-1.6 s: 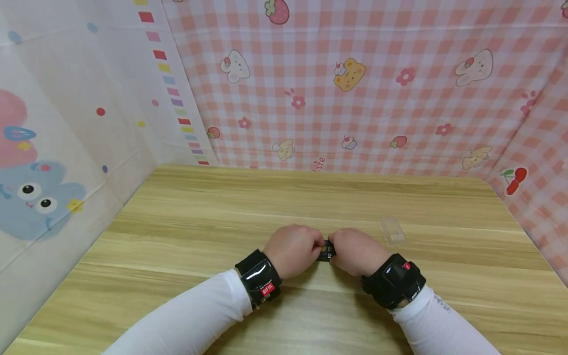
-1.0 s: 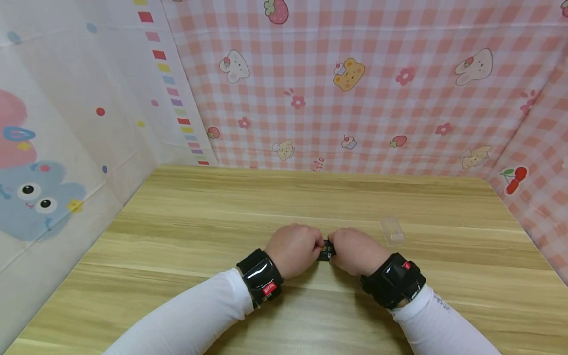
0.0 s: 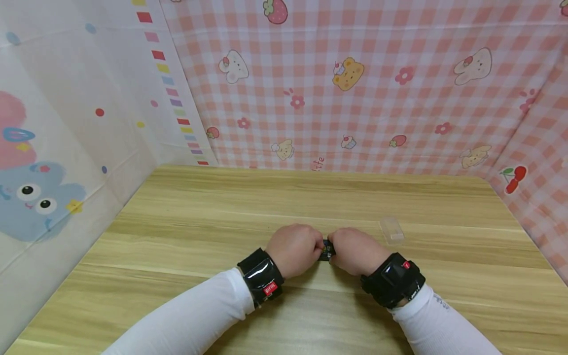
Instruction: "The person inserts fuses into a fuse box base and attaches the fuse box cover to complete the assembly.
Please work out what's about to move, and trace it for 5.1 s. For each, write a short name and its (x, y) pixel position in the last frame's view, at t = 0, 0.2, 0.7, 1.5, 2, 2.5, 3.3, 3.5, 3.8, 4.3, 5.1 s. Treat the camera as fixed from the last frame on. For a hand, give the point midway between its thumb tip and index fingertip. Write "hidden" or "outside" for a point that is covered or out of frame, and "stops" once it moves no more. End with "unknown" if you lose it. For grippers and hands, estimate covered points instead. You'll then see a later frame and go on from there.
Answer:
left hand: (318, 247) (317, 248) (316, 249) (315, 249) (316, 249) (316, 249) (315, 250) (316, 250) (315, 250) (317, 250) (296, 244)

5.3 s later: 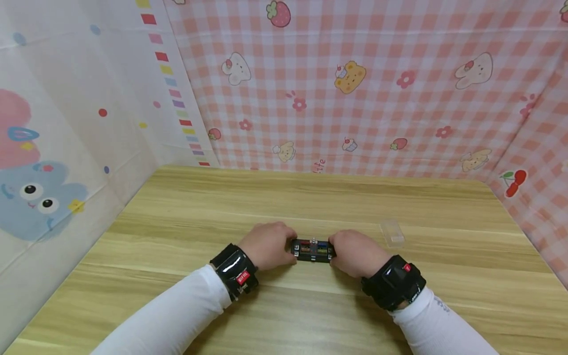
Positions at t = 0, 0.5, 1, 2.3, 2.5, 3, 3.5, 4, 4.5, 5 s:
clear plastic fuse box cover: (392, 232) (392, 232) (392, 232) hidden hidden (384, 226) (384, 227) (382, 226) (377, 223) (367, 221)
right hand: (329, 255) (329, 255) (329, 254) (376, 215) (377, 219) (378, 221) (377, 224) (375, 215) (376, 215) (365, 215)

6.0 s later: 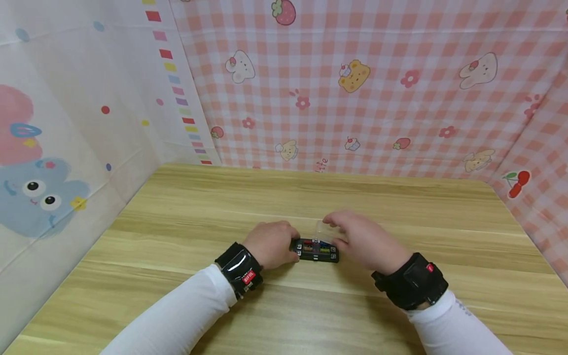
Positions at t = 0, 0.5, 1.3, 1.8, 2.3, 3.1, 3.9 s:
clear plastic fuse box cover: (328, 232) (316, 241) (313, 247) stops
right hand: (324, 230) (314, 238) (310, 244) stops

